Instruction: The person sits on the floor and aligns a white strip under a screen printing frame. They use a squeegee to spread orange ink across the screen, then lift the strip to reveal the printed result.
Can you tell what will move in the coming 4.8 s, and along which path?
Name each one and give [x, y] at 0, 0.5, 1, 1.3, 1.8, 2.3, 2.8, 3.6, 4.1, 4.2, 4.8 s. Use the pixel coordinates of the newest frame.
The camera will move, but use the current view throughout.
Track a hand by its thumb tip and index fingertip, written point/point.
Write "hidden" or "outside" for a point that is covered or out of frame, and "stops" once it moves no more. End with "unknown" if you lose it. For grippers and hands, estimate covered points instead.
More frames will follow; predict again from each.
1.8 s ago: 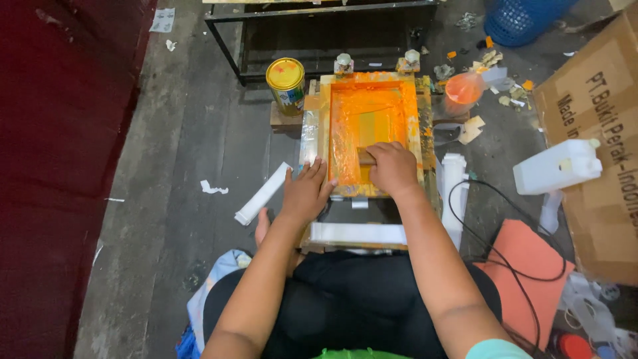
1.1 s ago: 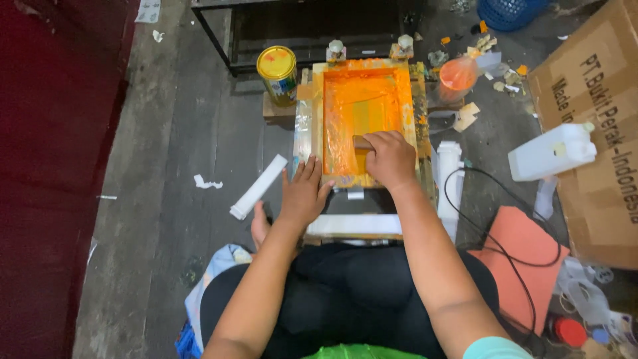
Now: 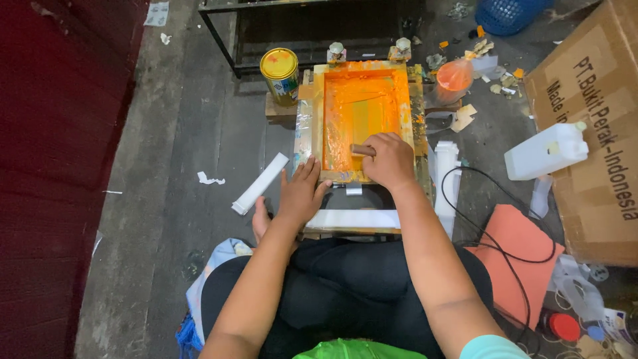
wooden squeegee: [368, 151] [361, 150] [363, 166] [361, 154] [362, 151] [361, 164] [363, 146] [363, 173] stops
right hand: [371, 157]/[369, 155] [365, 158]/[357, 146] [367, 171]/[363, 167] [368, 163]/[361, 152] [366, 161]/[361, 145] [369, 167]/[371, 172] [371, 154]/[363, 138] [371, 175]/[366, 176] [368, 179]/[367, 179] [366, 179]/[367, 179] [349, 187]/[362, 177]

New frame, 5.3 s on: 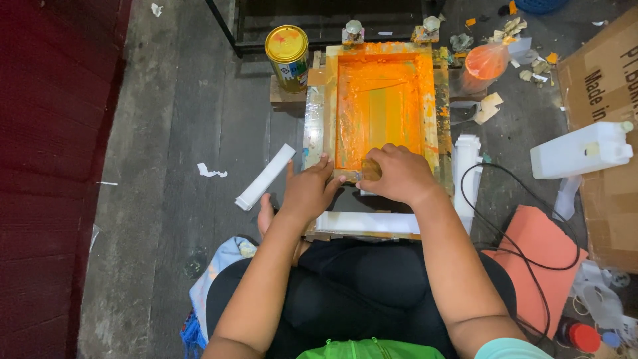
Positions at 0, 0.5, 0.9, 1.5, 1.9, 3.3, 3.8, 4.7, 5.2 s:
wooden squeegee: [376, 169] [379, 167] [391, 165] [425, 159] [419, 160] [415, 159] [414, 159] [418, 154] [422, 142]
left hand: [345, 176]/[332, 162] [344, 175]/[332, 161] [345, 176]/[333, 162] [344, 177]/[333, 161] [344, 177]/[333, 161] [345, 177]/[333, 161] [345, 177]/[333, 161] [345, 174]/[333, 156] [341, 167]/[331, 145]
right hand: [362, 184]/[372, 161] [368, 187]/[371, 157] [378, 188]/[386, 149] [406, 182]/[426, 144] [400, 184]/[418, 145] [397, 187]/[408, 142] [398, 189]/[403, 141] [401, 182]/[396, 140] [403, 173]/[410, 130]

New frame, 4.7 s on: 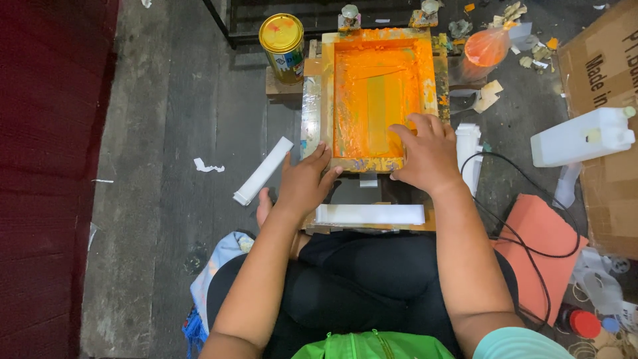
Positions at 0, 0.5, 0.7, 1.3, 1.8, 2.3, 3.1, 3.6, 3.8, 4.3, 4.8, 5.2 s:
wooden squeegee: [415, 146] [419, 133] [423, 125] [440, 93] [442, 89] [442, 89] [442, 89] [442, 89] [442, 90] [438, 100] [420, 140] [421, 145]
orange-inked screen printing frame: [379, 100] [380, 93] [380, 88] [382, 75] [382, 73] [381, 74] [381, 74] [382, 74] [382, 74] [381, 79] [381, 96] [380, 98]
translucent white strip: [368, 181] [368, 181] [368, 181] [368, 181] [368, 181] [364, 156] [362, 154] [363, 151] [366, 150] [373, 177] [356, 179] [351, 183]
left hand: [342, 167]/[329, 149] [337, 160]/[326, 138] [330, 155]/[321, 130] [336, 161]/[333, 151] [369, 190]/[364, 177] [356, 186]/[356, 175] [356, 188]/[358, 175] [353, 183]/[361, 173] [351, 185]/[364, 172] [336, 181]/[350, 180] [305, 170]/[315, 170] [301, 165]/[307, 168]
right hand: [398, 174]/[393, 131] [400, 164]/[406, 121] [401, 158]/[412, 117] [405, 131]/[424, 99] [403, 126]/[425, 95] [402, 126]/[424, 96] [400, 128]/[424, 96] [401, 128]/[424, 97] [402, 129]/[425, 98] [404, 134]/[420, 104] [401, 172]/[388, 132] [399, 176]/[385, 139]

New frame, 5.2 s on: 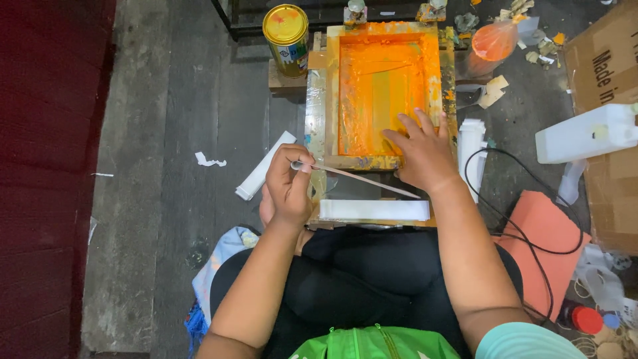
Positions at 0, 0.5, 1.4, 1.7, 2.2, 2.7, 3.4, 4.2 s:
wooden squeegee: [425, 143] [437, 139] stops
translucent white strip: [359, 178] [362, 172] [399, 166] [401, 167] [401, 172] [388, 166] [362, 157] [350, 156]
left hand: [305, 161]/[311, 165] [308, 158]/[312, 161] [342, 158]/[342, 158] [344, 162]/[342, 156] [343, 187]/[342, 184] [337, 174]/[333, 169] [313, 156]/[312, 156] [296, 149]/[295, 151]
right hand: [402, 173]/[388, 136] [358, 175]/[355, 129] [349, 161]/[343, 146] [349, 164]/[341, 150] [362, 180]/[352, 166] [375, 169]/[364, 158] [393, 153]/[385, 143] [398, 150]/[388, 137]

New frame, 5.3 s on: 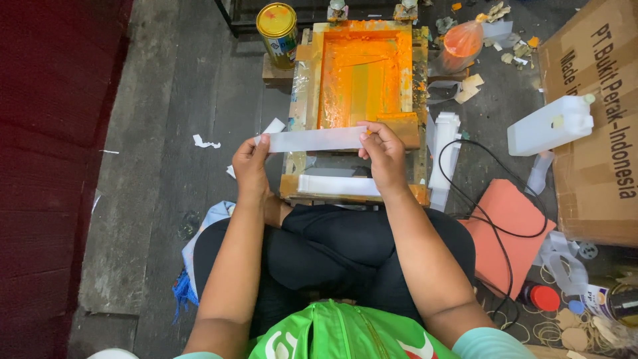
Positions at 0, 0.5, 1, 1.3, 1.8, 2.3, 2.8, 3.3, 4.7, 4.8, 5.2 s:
translucent white strip: [315, 140] [314, 139] [313, 139] [312, 138] [307, 142] [301, 165] [302, 161] [303, 156] [327, 141] [326, 140] [326, 136]
left hand: [266, 135]/[267, 139] [266, 136]/[266, 140] [264, 133]/[265, 139] [262, 132]/[263, 138] [277, 140]/[295, 122] [327, 159]/[336, 144] [326, 157]/[330, 149] [320, 154]/[325, 149] [282, 137]/[279, 127] stops
right hand: [362, 135]/[358, 123] [362, 133]/[358, 127] [363, 133]/[359, 127] [363, 133]/[359, 127] [359, 139]/[356, 132] [329, 163]/[326, 157] [338, 157]/[335, 151] [355, 149]/[353, 142] [378, 138]/[378, 132] stops

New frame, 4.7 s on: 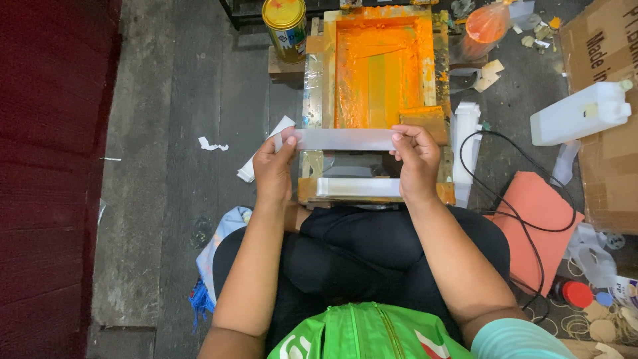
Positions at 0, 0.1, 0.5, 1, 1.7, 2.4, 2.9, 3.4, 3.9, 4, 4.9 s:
translucent white strip: [341, 140] [341, 139] [341, 134] [342, 132] [347, 135] [351, 134] [356, 137] [376, 153] [385, 158] [384, 161] [394, 167]
left hand: [294, 139]/[290, 128] [294, 138]/[288, 128] [292, 138]/[289, 130] [291, 139]/[291, 136] [295, 144]/[294, 136] [297, 143]/[291, 129] [299, 145]/[294, 133] [321, 154]/[317, 144] [333, 161]/[328, 153] [337, 162]/[332, 154] [344, 165]/[340, 158]
right hand: [395, 135]/[395, 128] [395, 134]/[394, 128] [395, 135]/[394, 129] [396, 136]/[397, 135] [403, 139]/[403, 135] [396, 137]/[402, 130] [393, 138]/[397, 117] [359, 156]/[358, 147] [358, 163]/[351, 147] [353, 166]/[349, 149] [351, 166]/[345, 153]

